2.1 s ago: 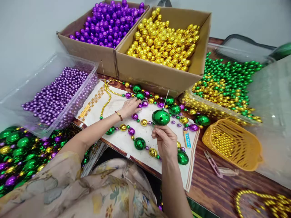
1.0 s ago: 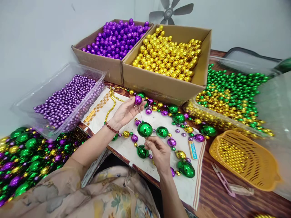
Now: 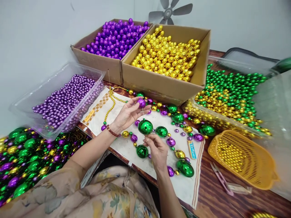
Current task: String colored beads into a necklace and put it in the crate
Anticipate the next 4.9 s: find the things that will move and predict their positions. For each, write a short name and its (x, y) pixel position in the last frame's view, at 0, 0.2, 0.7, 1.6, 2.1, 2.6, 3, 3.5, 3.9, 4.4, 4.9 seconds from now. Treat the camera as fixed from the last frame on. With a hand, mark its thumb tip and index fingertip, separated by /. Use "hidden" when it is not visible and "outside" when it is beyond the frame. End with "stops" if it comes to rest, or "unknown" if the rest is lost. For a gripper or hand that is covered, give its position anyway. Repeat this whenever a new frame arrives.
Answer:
large green bead: (145, 127) (145, 124) (146, 125) (164, 142) (166, 143) (172, 134) (157, 125) (150, 126) (157, 131) (156, 130) (161, 139)
medium purple bead: (141, 103) (142, 107) (146, 112) (160, 131) (164, 133) (174, 118) (156, 110) (150, 112) (129, 106) (129, 108) (130, 110)
long beading needle: (144, 116) (144, 115) (146, 117) (162, 123) (166, 125) (178, 111) (158, 101) (156, 113) (155, 121) (154, 120) (160, 125)
left hand: (142, 103)/(143, 98) (144, 108)/(145, 102) (147, 113)/(149, 107) (220, 115)/(226, 120) (203, 107)/(206, 108) (223, 96)/(222, 98) (146, 101)/(148, 101) (155, 111)/(150, 112) (134, 109)/(131, 110) (136, 110)/(136, 110) (175, 126)/(177, 129)
right hand: (146, 137)/(145, 138) (146, 134)/(145, 135) (147, 133)/(146, 135) (166, 144)/(162, 149) (169, 146)/(164, 150) (170, 143)/(168, 144) (157, 136)/(155, 136) (151, 136)/(149, 138) (159, 140)/(157, 140) (158, 140)/(157, 141) (162, 147)/(159, 149)

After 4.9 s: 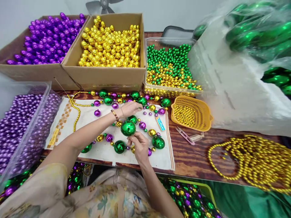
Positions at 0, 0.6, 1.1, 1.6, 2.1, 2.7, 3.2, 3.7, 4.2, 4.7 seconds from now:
large green bead: (128, 128) (129, 128) (123, 116) (119, 119) (118, 119) (122, 115) (127, 114) (110, 113) (104, 115) (96, 113)
small lilac bead: hidden hidden (104, 96) (99, 95) (98, 97) (117, 105) (123, 104) (105, 104) hidden hidden
long beading needle: (124, 116) (125, 116) (116, 106) (110, 107) (109, 107) (113, 98) (120, 96) (104, 96) (115, 93) (128, 70)
left hand: (140, 110)/(142, 112) (145, 108)/(145, 108) (104, 94)/(106, 95) (97, 95)/(100, 94) (97, 96)/(101, 95) (101, 118)/(105, 118) (110, 110)/(111, 112) (100, 100)/(107, 100) (111, 102)/(112, 105) (107, 102)/(106, 105)
right hand: (131, 136)/(129, 139) (132, 135)/(130, 138) (126, 124)/(126, 127) (122, 126)/(122, 129) (122, 126)/(122, 129) (124, 123)/(124, 124) (128, 123)/(129, 124) (113, 122)/(114, 123) (110, 96)/(112, 97) (109, 87)/(112, 90)

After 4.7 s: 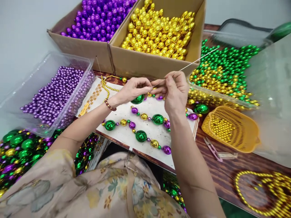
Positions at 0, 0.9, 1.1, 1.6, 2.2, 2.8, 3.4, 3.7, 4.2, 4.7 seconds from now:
large green bead: (138, 99) (125, 110) (124, 109) stops
medium gold bead: hidden hidden hidden hidden hidden hidden hidden hidden (126, 85) (118, 86)
long beading needle: (198, 59) (164, 50) (151, 53) (150, 58) (152, 81) (145, 102) (145, 105) (145, 105) (141, 95) (127, 102)
left hand: (155, 90)/(152, 93) (127, 105)/(128, 105) (121, 106)/(124, 106) (118, 106)/(119, 107) (117, 105)/(118, 106) (135, 93)/(137, 95) (146, 44)/(147, 46) (140, 51)/(142, 49) (127, 84)/(129, 81) (116, 83)/(120, 81)
right hand: (164, 75)/(162, 79) (151, 79)/(150, 83) (144, 83)/(143, 83) (146, 85)/(144, 88) (149, 102)/(148, 100) (146, 116)/(143, 115) (147, 119)/(143, 120) (147, 120)/(143, 120) (143, 112)/(141, 110) (135, 116)/(132, 116)

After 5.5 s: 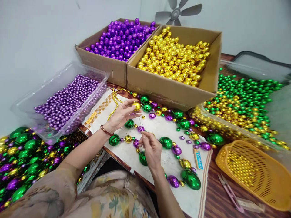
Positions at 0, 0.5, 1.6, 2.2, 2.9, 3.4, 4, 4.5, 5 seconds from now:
medium gold bead: (136, 107) (155, 107) (156, 116) (161, 135) (156, 125) (149, 126) (148, 124) (144, 113) (137, 116)
small green bead: hidden hidden hidden hidden (152, 100) (143, 99) (141, 98) (141, 105) hidden
long beading needle: (140, 121) (149, 122) (150, 123) (161, 122) (154, 111) (145, 112) (144, 111) (137, 94) (162, 86)
left hand: (137, 106)/(137, 101) (149, 108)/(149, 104) (157, 115)/(155, 112) (178, 130)/(182, 134) (151, 98)/(156, 97) (143, 97)/(143, 96) (141, 97)/(140, 95) (142, 98)/(147, 102) (149, 99)/(149, 104)
right hand: (143, 134)/(140, 133) (151, 136)/(147, 135) (151, 134)/(147, 133) (161, 142)/(156, 143) (156, 135)/(153, 133) (151, 135)/(148, 133) (150, 134)/(146, 132) (144, 116)/(152, 104) (154, 89)/(152, 93)

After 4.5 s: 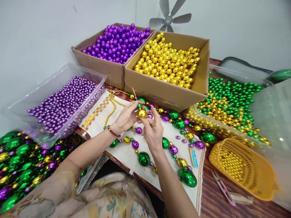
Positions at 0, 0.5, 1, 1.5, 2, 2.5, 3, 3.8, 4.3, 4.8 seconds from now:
large green bead: (128, 126) (128, 126) (128, 126) (128, 126) (128, 126) (128, 126) (128, 126) (153, 149) (175, 173) (148, 148)
medium gold bead: (142, 114) (135, 117) (129, 119) (124, 121) (124, 120) (124, 120) (124, 120) (169, 161) (173, 186) hidden
long beading needle: (135, 96) (160, 89) (164, 95) (179, 99) hidden hidden hidden hidden (122, 97) (125, 96)
multicolored bead necklace: (144, 156) (144, 156) (144, 156) (144, 156) (145, 156) (144, 155) (145, 155) (147, 176) (149, 179) (144, 157)
left hand: (140, 100)/(145, 103) (147, 100)/(147, 106) (136, 112)/(136, 116) (130, 117)/(130, 117) (131, 111)/(129, 113) (132, 111)/(130, 113) (119, 92)/(118, 90) (130, 105)/(129, 111) (155, 140)/(156, 139) (143, 142)/(139, 144)
right hand: (142, 117)/(150, 105) (151, 92)/(149, 95) (149, 101)/(148, 105) (162, 107)/(160, 111) (204, 166)/(200, 167) (175, 138)/(171, 136) (143, 110)/(143, 115) (236, 117)/(228, 130) (182, 137)/(180, 147) (147, 110)/(145, 112)

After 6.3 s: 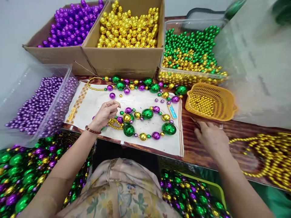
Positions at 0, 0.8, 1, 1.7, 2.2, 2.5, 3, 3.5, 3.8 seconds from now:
multicolored bead necklace: (136, 128) (135, 127) (135, 127) (132, 125) (133, 124) (133, 124) (132, 124) (131, 127) (126, 129)
pink thread snips: (196, 123) (175, 115) (150, 107) (131, 102) (133, 99) (130, 100) (164, 105) (176, 121) (190, 141)
right hand: (197, 126)/(196, 126) (177, 117)/(175, 114) (151, 108)/(148, 105) (136, 104)/(134, 100) (135, 103)/(131, 101) (132, 105)/(129, 104) (163, 108)/(163, 106) unknown

